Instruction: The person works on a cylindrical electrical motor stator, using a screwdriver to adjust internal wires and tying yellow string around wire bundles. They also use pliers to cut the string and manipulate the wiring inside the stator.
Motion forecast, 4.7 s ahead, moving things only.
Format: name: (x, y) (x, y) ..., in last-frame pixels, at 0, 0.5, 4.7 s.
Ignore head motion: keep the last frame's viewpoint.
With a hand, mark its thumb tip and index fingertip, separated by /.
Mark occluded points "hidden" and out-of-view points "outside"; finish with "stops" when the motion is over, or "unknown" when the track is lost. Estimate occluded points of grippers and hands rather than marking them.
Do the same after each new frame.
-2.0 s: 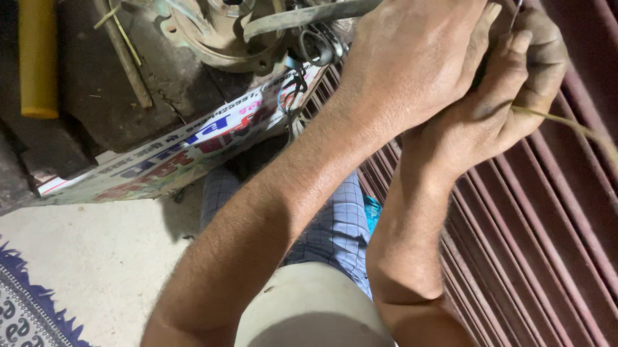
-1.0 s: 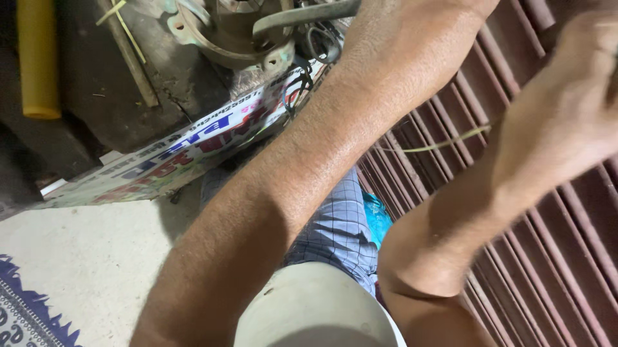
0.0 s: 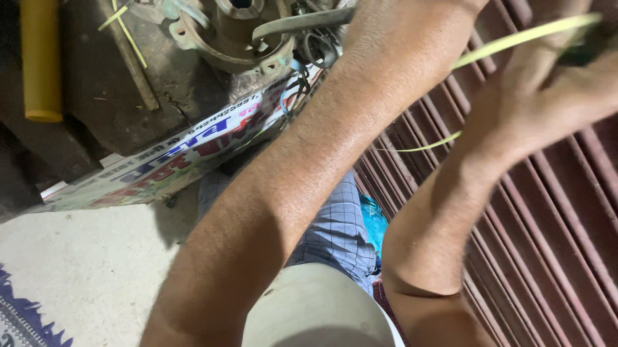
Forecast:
green-handled screwdriver: (577, 48) (536, 33) (533, 89)
long yellow string: (521, 37) (490, 100) (516, 162)
left hand: (471, 7)/outside outside unknown
right hand: outside/(574, 1) (527, 0)/(529, 26) (523, 72)/(540, 80)

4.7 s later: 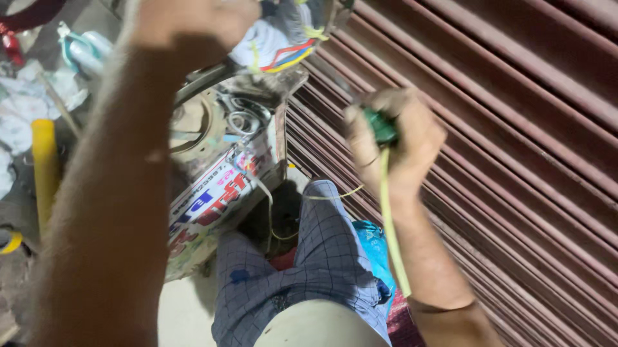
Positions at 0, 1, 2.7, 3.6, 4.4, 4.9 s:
green-handled screwdriver: (369, 114) (322, 108) (326, 85) (326, 86) (329, 83) (326, 79)
long yellow string: (384, 173) (310, 175) (372, 125) (335, 121) (342, 126) (318, 135)
right hand: (356, 104)/(369, 107) (315, 145)/(307, 114) (329, 88)/(320, 79) (326, 87)/(319, 63) (325, 82)/(326, 61) (331, 82)/(327, 68)

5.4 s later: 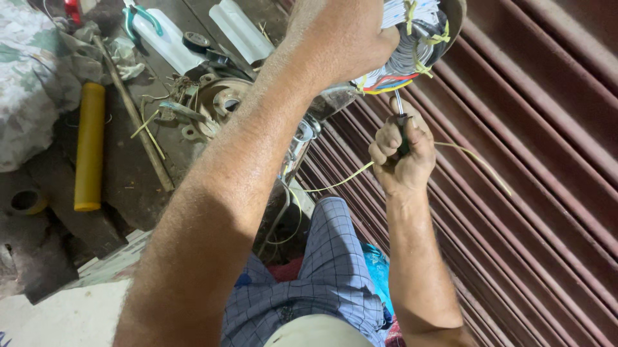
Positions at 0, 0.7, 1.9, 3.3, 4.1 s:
green-handled screwdriver: (401, 116) (400, 106) (395, 110) (393, 109) (390, 108)
long yellow string: (372, 164) (392, 162) (400, 147) (408, 154) (397, 160)
left hand: (387, 28)/(377, 9) (383, 30)/(371, 10) (384, 30)/(375, 7) (384, 31)/(375, 9) (374, 31)/(364, 5)
right hand: (415, 122)/(399, 110) (404, 109)/(392, 113) (393, 112)/(394, 98) stops

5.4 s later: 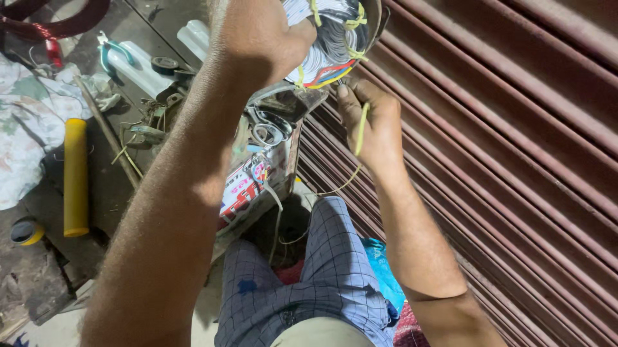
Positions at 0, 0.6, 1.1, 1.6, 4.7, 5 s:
green-handled screwdriver: (344, 89) (342, 91) (341, 93) (342, 95) (354, 97) (350, 106)
long yellow string: (359, 169) (364, 182) (351, 177) (343, 158) (366, 188) (389, 235)
right hand: (340, 87)/(342, 104) (337, 92)/(353, 70) (343, 99)/(350, 100) (343, 100)/(341, 104) (355, 110)/(365, 101) (364, 165)/(361, 170)

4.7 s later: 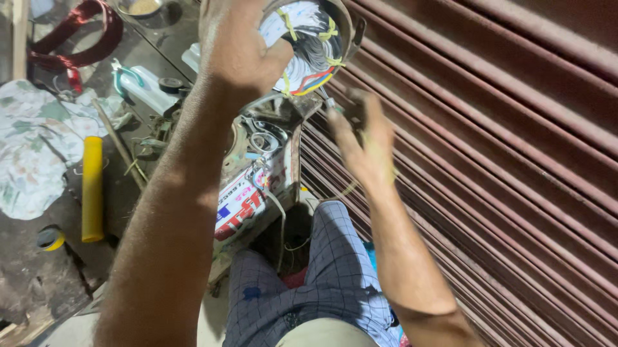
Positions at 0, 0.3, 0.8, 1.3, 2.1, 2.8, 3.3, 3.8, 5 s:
green-handled screwdriver: (329, 101) (325, 109) (325, 109) (325, 109) (325, 109) (325, 109) (325, 109) (341, 124) (312, 192)
long yellow string: (351, 185) (377, 230) (333, 178) (351, 203) (361, 170) (361, 168) (353, 167) (346, 161) (370, 170)
left hand: (279, 47)/outside (303, 127)/(302, 100) (312, 148)/(322, 154) (316, 137)/(325, 147) (328, 156)/(329, 154) (332, 162)/(335, 163) (326, 142)/(317, 121) (329, 129)/(328, 124) (350, 172)/(340, 172)
right hand: (337, 113)/(346, 105) (349, 165)/(348, 170) (333, 173)/(334, 163) (354, 128)/(354, 123) (343, 84)/(347, 79) (345, 82)/(348, 75) (325, 72)/(334, 76) (324, 70)/(323, 60) (350, 103)/(345, 73)

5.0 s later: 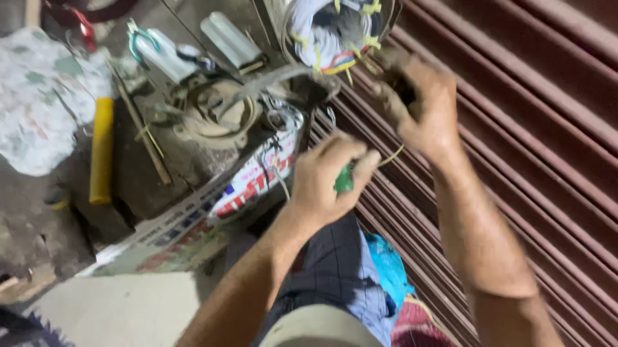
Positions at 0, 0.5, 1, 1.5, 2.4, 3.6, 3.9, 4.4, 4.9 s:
green-handled screwdriver: (342, 169) (353, 56) (376, 42) (372, 99) (345, 116) (348, 74) (362, 86) (354, 99) (351, 87)
long yellow string: (392, 156) (358, 119) (329, 135) (344, 98) (382, 93) (369, 93) (375, 91) (381, 96) (341, 83)
left hand: (376, 155)/(365, 154) (363, 61)/(349, 43) (358, 50)/(345, 49) (346, 99)/(343, 92) (336, 97)/(324, 73) (336, 80)/(338, 60) (328, 90)/(338, 66) (342, 88)/(339, 56) (337, 75)/(337, 58)
right hand: (380, 86)/(381, 54) (392, 77)/(381, 77) (347, 88)/(345, 83) (353, 87)/(346, 90) (397, 169)/(399, 170) (423, 178)/(410, 182) (437, 178)/(425, 178) (423, 173)/(413, 175) (354, 62)/(362, 66)

